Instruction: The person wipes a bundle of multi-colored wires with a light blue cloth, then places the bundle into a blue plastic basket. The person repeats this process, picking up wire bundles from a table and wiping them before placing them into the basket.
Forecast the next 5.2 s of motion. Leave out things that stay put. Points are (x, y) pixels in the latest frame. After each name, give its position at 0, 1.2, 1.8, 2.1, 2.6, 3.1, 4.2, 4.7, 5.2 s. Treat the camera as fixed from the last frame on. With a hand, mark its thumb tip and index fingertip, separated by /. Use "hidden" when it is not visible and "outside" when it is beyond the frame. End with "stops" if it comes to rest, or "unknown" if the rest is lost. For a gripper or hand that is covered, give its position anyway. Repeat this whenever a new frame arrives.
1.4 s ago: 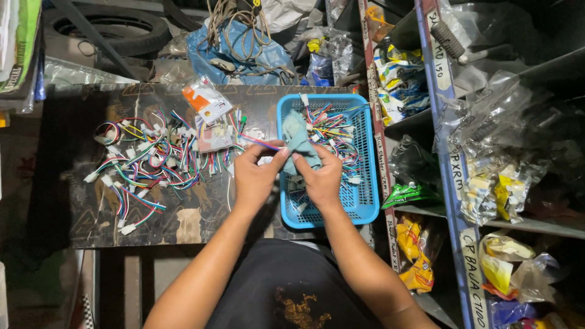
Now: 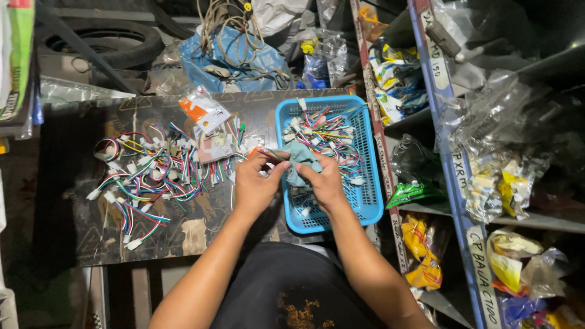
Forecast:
light blue cloth: (301, 162) (370, 167) (248, 173) (200, 182) (167, 180) (202, 167) (344, 173) (316, 166) (301, 169)
multi-colored wire bundle: (273, 156) (344, 178) hidden hidden hidden hidden hidden hidden hidden
multi-colored wire bundle: hidden hidden hidden hidden (146, 170) (166, 164) (312, 164) (303, 173) (286, 157)
left hand: (287, 165)/(287, 157) (343, 187)/(343, 175) (238, 184)/(236, 177) (182, 193)/(189, 188) (143, 184)/(142, 174) (163, 173)/(162, 161) (311, 167)/(307, 146) (317, 172)/(308, 165) (289, 154)/(287, 149)
right hand: (294, 167)/(296, 161) (374, 163)/(376, 157) (246, 176)/(248, 167) (209, 187)/(210, 176) (164, 184)/(170, 168) (192, 148)/(207, 144) (330, 174)/(333, 172) (323, 179)/(319, 170) (303, 173)/(303, 175)

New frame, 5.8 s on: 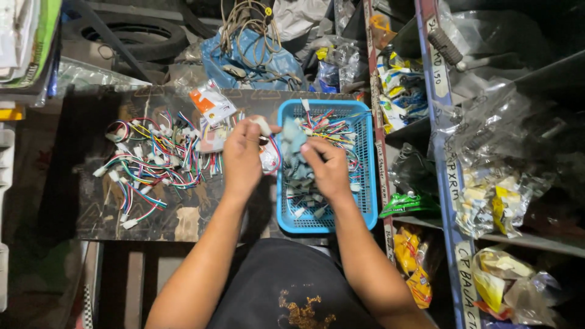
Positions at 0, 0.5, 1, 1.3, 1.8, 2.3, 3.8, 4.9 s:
light blue cloth: (293, 142) (276, 170) (263, 170) (287, 152) (288, 151) (232, 166) (346, 143) (299, 127)
multi-colored wire bundle: (271, 143) (268, 155) (245, 144) (240, 144) (271, 147) (214, 150) (341, 156) hidden
left hand: (253, 123)/(265, 125) (254, 137)/(273, 135) (223, 118)/(247, 117) (195, 111)/(217, 110) (243, 133)/(264, 135) (165, 114)/(181, 118) (338, 153)/(341, 171) (261, 164)/(263, 157)
right hand: (305, 148)/(298, 151) (279, 156)/(269, 153) (272, 169)/(270, 170) (295, 158)/(294, 153) (290, 157)/(290, 164) (234, 179)/(249, 176) (347, 148)/(336, 150) (293, 143)/(311, 122)

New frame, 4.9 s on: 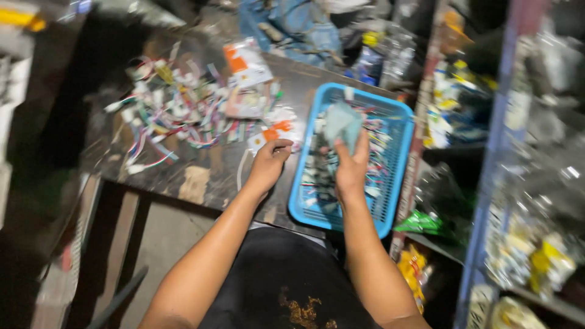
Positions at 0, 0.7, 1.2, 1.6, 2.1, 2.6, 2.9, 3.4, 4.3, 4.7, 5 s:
light blue cloth: (342, 125) (213, 127) (232, 131) (275, 114) (332, 167) (324, 170) (285, 178) (229, 185) (285, 248) (335, 288) (358, 289)
multi-colored wire bundle: hidden hidden (211, 104) (259, 103) (327, 171) (319, 192) (288, 181) (232, 162) (284, 203) (335, 256) (345, 264)
left hand: (289, 152)/(292, 144) (207, 121)/(208, 114) (204, 112)/(206, 114) (245, 121)/(247, 116) (309, 162)/(310, 150) (313, 167)/(315, 159) (286, 164)/(285, 156) (229, 145)/(231, 140) (278, 188)/(276, 182) (331, 252)/(331, 246) (322, 256)/(320, 248)
right hand: (332, 141)/(355, 123) (208, 138)/(213, 118) (232, 131)/(233, 128) (279, 108)/(281, 97) (333, 154)/(334, 163) (315, 179)/(321, 188) (288, 167)/(285, 170) (241, 178)/(242, 181) (292, 220)/(293, 221) (337, 269)/(336, 267) (368, 273)/(367, 272)

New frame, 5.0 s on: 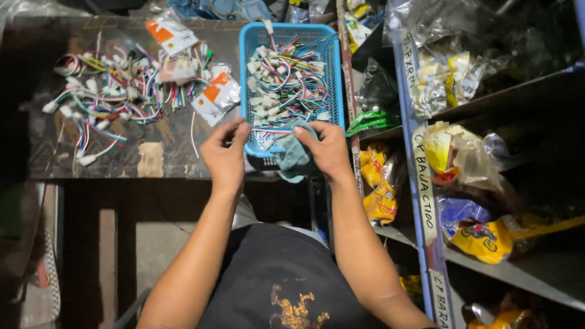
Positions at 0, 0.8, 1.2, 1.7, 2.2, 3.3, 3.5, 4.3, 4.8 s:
light blue cloth: (294, 154) (228, 105) (175, 85) (171, 63) (173, 72) (222, 90) (248, 80) (187, 44) (237, 43)
multi-colored wire bundle: hidden hidden hidden hidden (132, 61) (154, 31) (168, 23) (172, 32) (188, 52)
left hand: (249, 128)/(244, 121) (217, 116)/(220, 112) (175, 85)/(182, 90) (124, 73)/(137, 80) (148, 73)/(159, 78) (165, 38)/(173, 39) (170, 41)/(181, 40) (181, 44)/(185, 32) (156, 40)/(149, 27)
right hand: (297, 132)/(299, 134) (244, 99)/(245, 81) (169, 91)/(176, 73) (175, 63)/(179, 37) (177, 68)/(182, 56) (243, 92)/(226, 80) (258, 76)/(256, 57) (177, 25)/(177, 29) (239, 46)/(236, 47)

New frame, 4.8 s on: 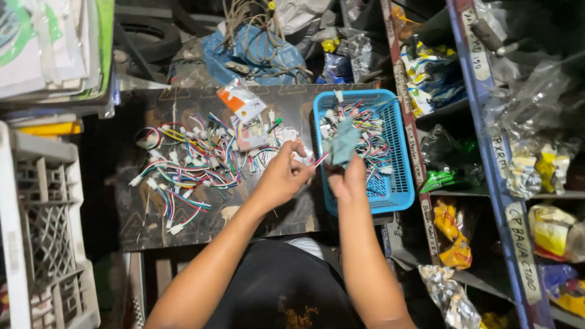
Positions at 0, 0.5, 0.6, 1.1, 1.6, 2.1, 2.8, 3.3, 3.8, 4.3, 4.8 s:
light blue cloth: (343, 142) (314, 160) (317, 161) (345, 161) (391, 157) (372, 162) (346, 140) (365, 127) (390, 113) (366, 146) (424, 153)
multi-colored wire bundle: (316, 163) (313, 168) (316, 169) (330, 161) (371, 176) (364, 171) (340, 152) (340, 140) (348, 143) (348, 156) (394, 167)
left hand: (313, 171)/(303, 158) (309, 180)/(307, 155) (308, 181)/(306, 154) (341, 178)/(335, 156) (377, 183)/(373, 177) (371, 179)/(369, 172) (344, 157)/(344, 157) (338, 149)/(338, 152) (340, 156)/(341, 156) (354, 155)/(355, 155) (392, 169)/(387, 170)
right hand: (346, 145)/(341, 144) (318, 153)/(322, 166) (321, 153)/(324, 167) (348, 160)/(343, 162) (395, 157)/(389, 159) (380, 161)/(376, 159) (357, 141)/(353, 145) (377, 133)/(378, 136) (388, 127)/(388, 127) (363, 149)/(359, 153) (420, 157)/(419, 159)

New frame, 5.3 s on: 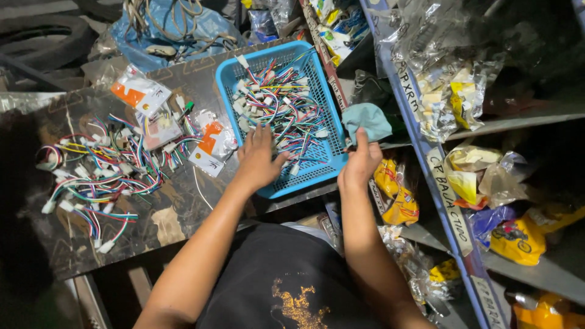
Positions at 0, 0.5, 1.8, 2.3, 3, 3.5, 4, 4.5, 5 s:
light blue cloth: (367, 122) (267, 143) (317, 136) (224, 150) (179, 171) (200, 184) (212, 163) (240, 148) (277, 143)
multi-colored wire bundle: hidden hidden hidden hidden hidden (189, 186) (179, 169) (221, 159) (262, 157)
left hand: (287, 155)/(268, 128) (254, 169)/(253, 159) (296, 169)/(302, 155) (216, 166)/(211, 154) (163, 192)/(170, 184) (189, 184)/(194, 188) (186, 163)/(181, 160) (238, 157)/(229, 156) (271, 168)/(264, 164)
right hand: (360, 129)/(360, 133) (267, 154)/(270, 129) (322, 138)/(326, 134) (228, 145)/(234, 151) (191, 169)/(185, 152) (203, 182)/(194, 174) (213, 154)/(207, 144) (234, 140)/(233, 140) (275, 130)/(274, 131)

